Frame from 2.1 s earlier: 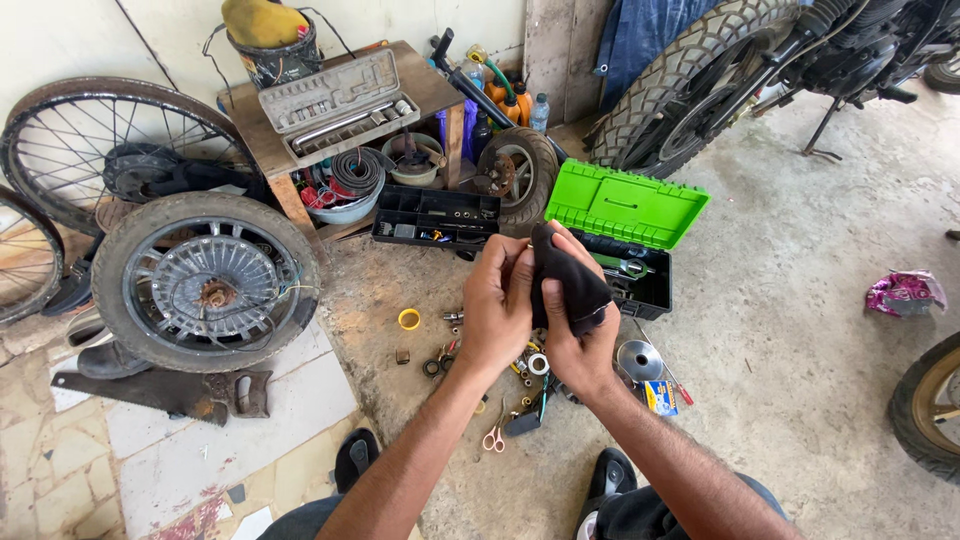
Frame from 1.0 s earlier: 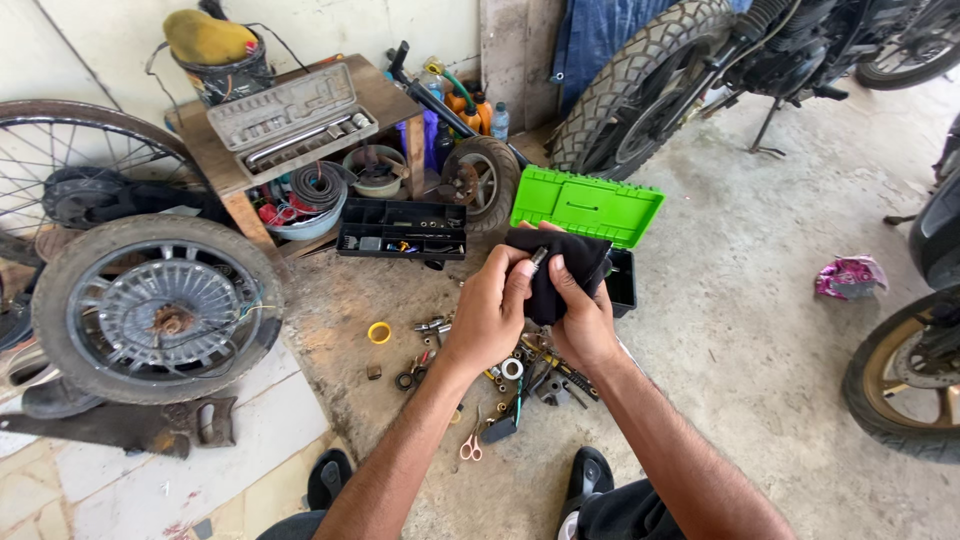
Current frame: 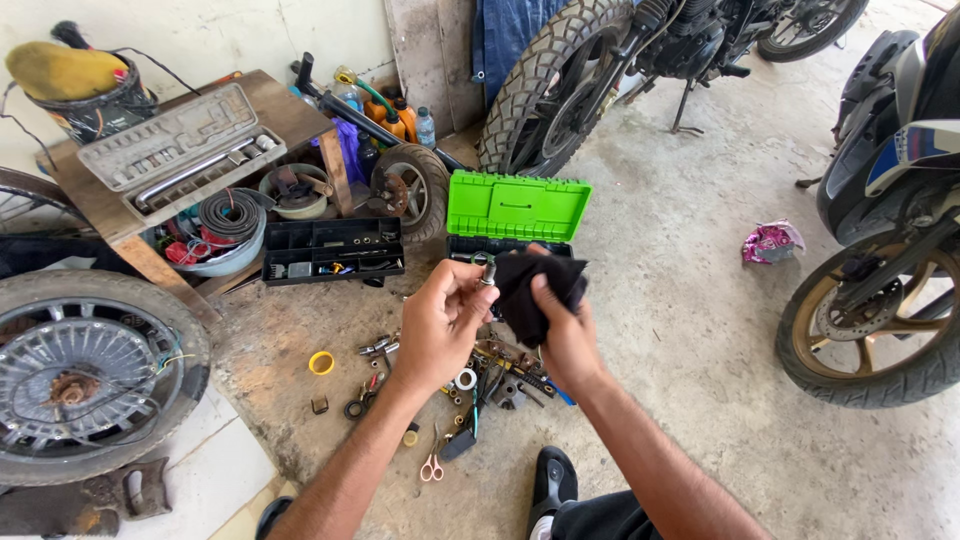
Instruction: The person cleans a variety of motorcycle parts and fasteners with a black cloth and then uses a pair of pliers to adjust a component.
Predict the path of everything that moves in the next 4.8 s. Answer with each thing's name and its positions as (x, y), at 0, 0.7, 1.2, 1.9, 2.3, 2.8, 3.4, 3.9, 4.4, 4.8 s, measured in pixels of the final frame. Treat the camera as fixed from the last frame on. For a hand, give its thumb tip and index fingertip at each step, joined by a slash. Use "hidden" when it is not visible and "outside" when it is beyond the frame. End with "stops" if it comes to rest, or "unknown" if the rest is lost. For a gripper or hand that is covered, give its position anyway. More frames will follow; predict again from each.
black cloth: (537, 291) (487, 280) (457, 313) (516, 278) (482, 300) (507, 311) (477, 303) (458, 262) (467, 237) (461, 234)
small cylindrical metal part: (487, 272) (413, 315) (426, 306) (449, 288) (447, 292) (393, 293) (395, 279) (401, 223) (412, 197) (418, 199)
left hand: (494, 294)/(490, 282) (413, 327)/(407, 307) (430, 320)/(432, 293) (466, 290)/(456, 270) (456, 300)/(457, 276) (408, 293)/(399, 274) (415, 276)/(402, 258) (415, 227)/(406, 216) (425, 198)/(418, 189) (422, 203)/(417, 196)
right hand: (546, 276)/(539, 248) (488, 263)/(472, 238) (474, 337)/(443, 282) (526, 276)/(532, 232) (505, 319)/(478, 268) (507, 303)/(505, 269) (485, 286)/(471, 284) (461, 250)/(451, 249) (476, 223)/(467, 222) (474, 216)/(464, 214)

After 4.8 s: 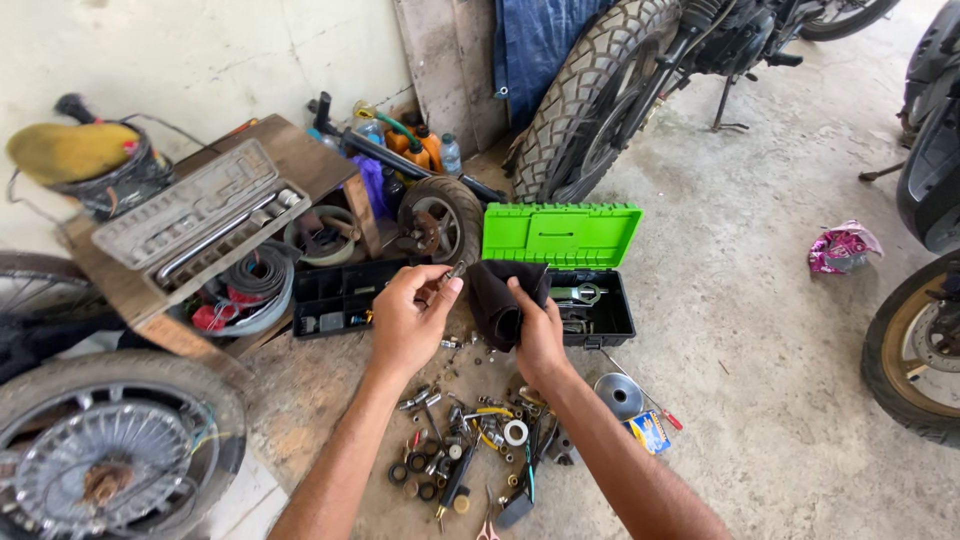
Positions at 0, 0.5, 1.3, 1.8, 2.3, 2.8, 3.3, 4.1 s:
black cloth: (501, 300) (427, 388) (494, 362) (528, 361) (541, 403) (548, 408) stops
small cylindrical metal part: (451, 273) (448, 305) (444, 347) (458, 348) (442, 360) (447, 357) (416, 325) (363, 298)
left hand: (457, 279)/(449, 269) (409, 366)/(419, 348) (445, 345)/(453, 332) (464, 353)/(461, 347) (444, 371)/(445, 358) (451, 369)/(450, 354) (425, 334)/(417, 325) (360, 308)/(359, 302)
right hand: (515, 280)/(502, 275) (431, 375)/(430, 336) (495, 348)/(492, 344) (533, 350)/(530, 348) (543, 395)/(554, 388) (508, 372)/(514, 364) (440, 327)/(435, 326) (375, 300)/(379, 296)

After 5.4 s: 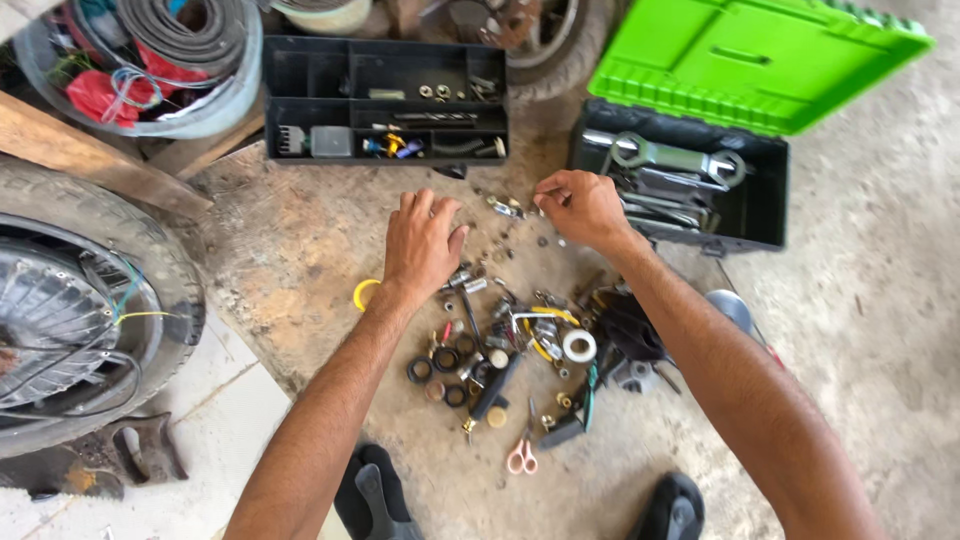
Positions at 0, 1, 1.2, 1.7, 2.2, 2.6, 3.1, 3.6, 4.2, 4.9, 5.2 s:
black cloth: (627, 326) (627, 326) (627, 326) (627, 326) (627, 326) (627, 326) (627, 326) (627, 326) (693, 307) hidden hidden
yellow-handled pliers: (540, 326) (540, 326) (540, 326) (540, 326) (556, 270) (543, 266) (541, 253) (551, 251) (593, 254) (607, 269) (661, 314)
green-handled black brush: (591, 384) (591, 384) (591, 384) (591, 384) (591, 384) (591, 384) (589, 397) (648, 358) (735, 301) (779, 267) outside
left hand: (465, 235)/(457, 209) (491, 296)/(489, 271) (497, 297)/(499, 270) (485, 306)/(497, 288) (543, 300)/(546, 292) (540, 281)/(551, 278) (534, 274)/(545, 270) (546, 269)/(556, 267) (589, 268)/(597, 267) (633, 296)/(629, 289) (703, 365)/(698, 362)
right hand: (543, 202)/(544, 193) (556, 335)/(551, 317) (558, 333)/(557, 321) (574, 332)/(574, 321) (585, 312)/(588, 301) (584, 334)/(586, 336) (577, 388)/(601, 401) (611, 350)/(653, 302) (708, 309)/(710, 306) (767, 297)/(730, 288) outside/(837, 372)

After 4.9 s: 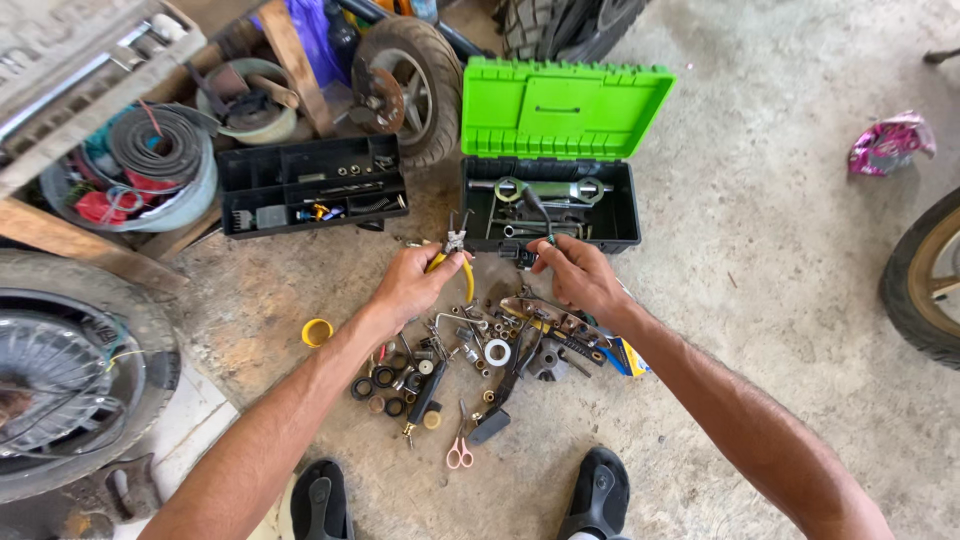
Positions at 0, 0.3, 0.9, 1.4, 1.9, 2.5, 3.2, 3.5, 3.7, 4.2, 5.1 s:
yellow-handled pliers: (456, 252) (429, 264) (382, 355) (374, 370) (360, 381) (382, 403) (387, 391) (378, 374) (384, 380) (368, 363) (372, 372)
green-handled black brush: (546, 225) (537, 237) (583, 344) (541, 319) (499, 338) (496, 327) (493, 331) (434, 425) (449, 400) (437, 407) (468, 396)
left hand: (462, 261)/(468, 261) (442, 263)/(458, 270) (426, 316)/(468, 307) (412, 346)/(440, 339) (404, 357)/(434, 367) (422, 392)/(460, 381) (429, 398)/(463, 371) (420, 385)/(453, 356) (422, 396)/(454, 364) (426, 358)/(423, 329) (413, 355)/(378, 304)
right hand: (544, 245)/(534, 249) (541, 238)/(510, 253) (471, 337)/(473, 324) (532, 316)/(520, 318) (534, 316)/(507, 328) (529, 304)/(534, 317) (530, 305)/(536, 313) (491, 357)/(507, 356) (494, 351)/(506, 345) (493, 348)/(505, 339) (513, 338)/(523, 326)

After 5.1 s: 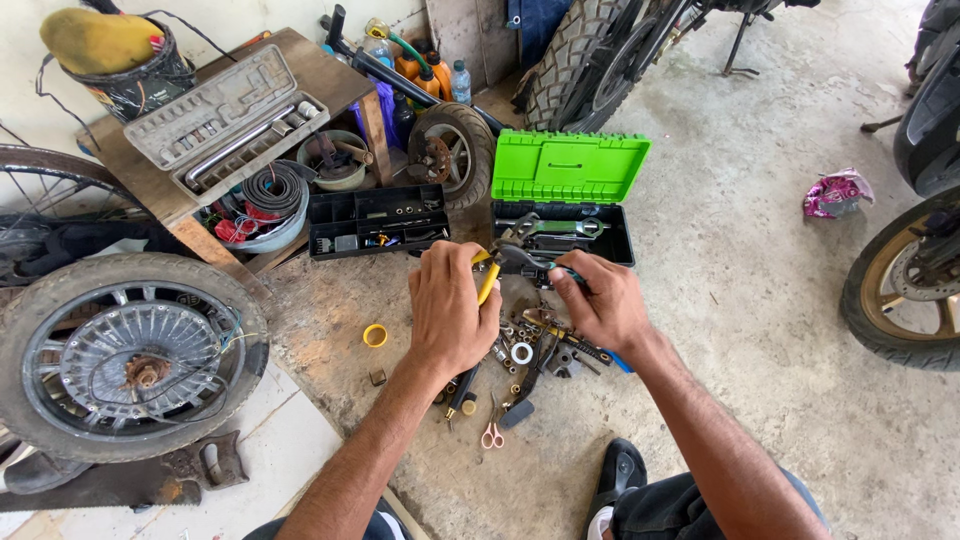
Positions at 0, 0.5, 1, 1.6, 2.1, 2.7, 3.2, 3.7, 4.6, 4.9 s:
yellow-handled pliers: (490, 262) (494, 264) (486, 259) (490, 260) (481, 256) (460, 267) (465, 301) (492, 301) (513, 298) (522, 283)
green-handled black brush: (543, 266) (529, 271) (541, 257) (586, 214) (552, 242) (532, 285) (520, 331) (531, 353) stops
left hand: (493, 285)/(477, 249) (487, 270)/(469, 243) (473, 267)/(459, 241) (480, 275)/(459, 240) (474, 271)/(454, 233) (454, 283)/(445, 255) (464, 316)/(456, 290) (492, 312)/(485, 291) (517, 309)/(504, 291) (529, 295)/(518, 284)
right hand: (554, 271)/(558, 270) (550, 282)/(555, 283) (562, 268)/(555, 282) (594, 235)/(583, 256) (574, 265)/(568, 266) (554, 302)/(552, 294) (535, 343)/(534, 337) (562, 313)/(565, 305) (593, 309)/(592, 300) (606, 288)/(595, 286)

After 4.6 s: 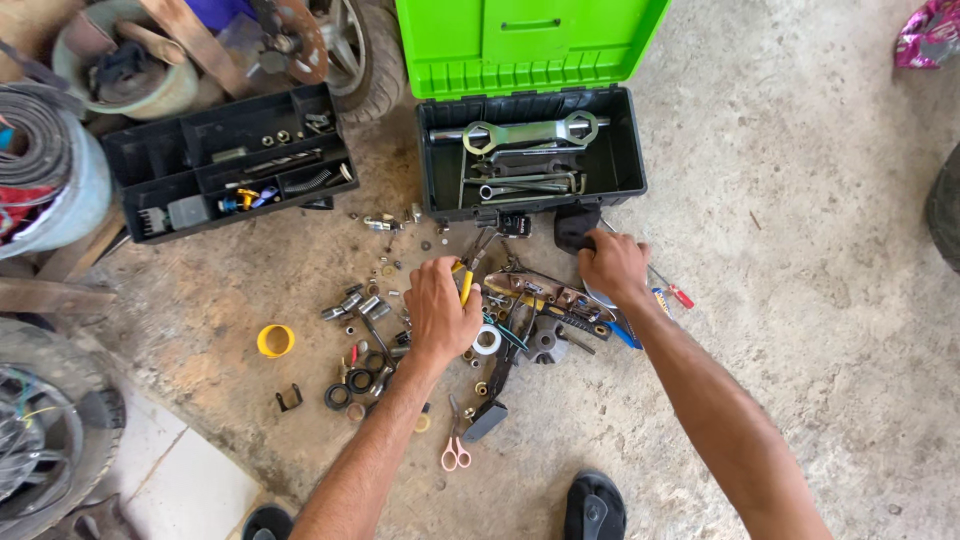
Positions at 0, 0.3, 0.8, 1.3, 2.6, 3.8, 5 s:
black cloth: (578, 228) (571, 248) (556, 372) outside outside (343, 489) (325, 482)
yellow-handled pliers: (468, 270) (470, 270) (447, 370) outside hidden hidden outside
left hand: (475, 288)/(452, 260) (481, 294)/(465, 270) (523, 423)/(485, 342) outside outside/(166, 504) outside outside
right hand: (591, 258)/(591, 241) (611, 249)/(594, 243) (577, 394)/(557, 360) outside outside outside outside

